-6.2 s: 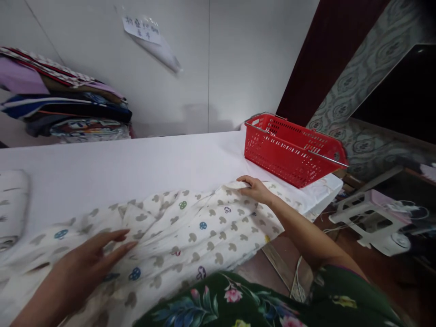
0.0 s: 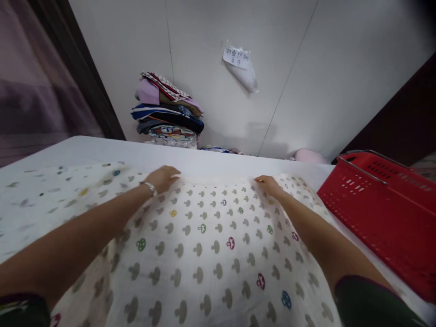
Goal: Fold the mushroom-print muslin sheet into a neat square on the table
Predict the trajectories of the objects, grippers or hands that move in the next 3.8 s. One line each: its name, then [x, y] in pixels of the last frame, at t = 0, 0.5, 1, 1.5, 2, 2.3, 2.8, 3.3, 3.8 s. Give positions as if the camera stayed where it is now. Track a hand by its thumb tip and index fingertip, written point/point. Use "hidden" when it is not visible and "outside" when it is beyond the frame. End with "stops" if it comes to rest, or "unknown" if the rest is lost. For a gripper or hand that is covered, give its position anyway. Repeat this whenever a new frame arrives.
left hand: [179, 174]/[176, 169] [193, 184]/[192, 186] [180, 174]/[181, 175] [183, 174]/[185, 173] unknown
right hand: [261, 182]/[256, 180] [247, 181]/[244, 181] [248, 175]/[245, 174] [245, 179]/[242, 177] [247, 171]/[244, 169] [243, 177]/[240, 177] [238, 183]/[236, 179] [288, 205]/[288, 198] [292, 190]/[286, 188]

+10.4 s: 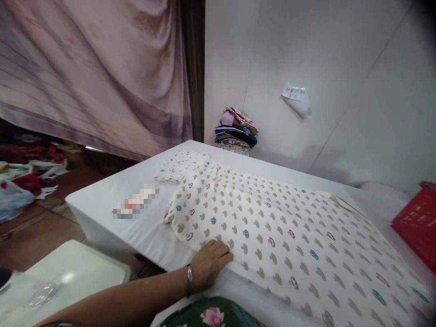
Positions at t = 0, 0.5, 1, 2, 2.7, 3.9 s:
white mushroom-print muslin sheet: [283, 232] [264, 218] [257, 217] [236, 211] stops
left hand: [225, 263]/[233, 259] [167, 229]/[178, 215] [154, 212]/[162, 198] [151, 225]/[150, 221] [179, 195]/[179, 195] [180, 185]/[180, 190]

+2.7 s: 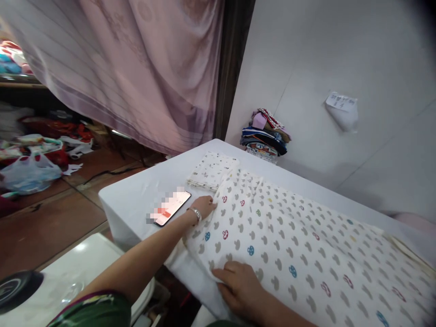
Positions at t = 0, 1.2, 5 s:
white mushroom-print muslin sheet: [293, 245] [294, 244] [275, 230]
left hand: [216, 204]/[213, 203] [217, 193]/[215, 198] [232, 164]/[231, 164]
right hand: [221, 289]/[212, 279] [220, 289]/[215, 284] [259, 175]/[257, 173]

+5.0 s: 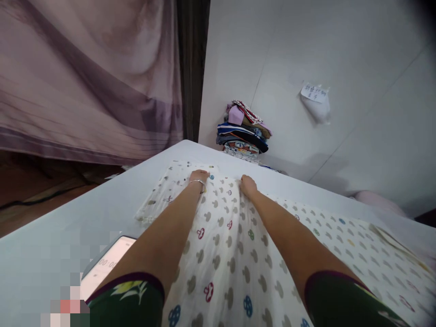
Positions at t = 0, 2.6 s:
white mushroom-print muslin sheet: [272, 254] [255, 242]
right hand: [244, 183]/[241, 181] [221, 173]/[219, 174]

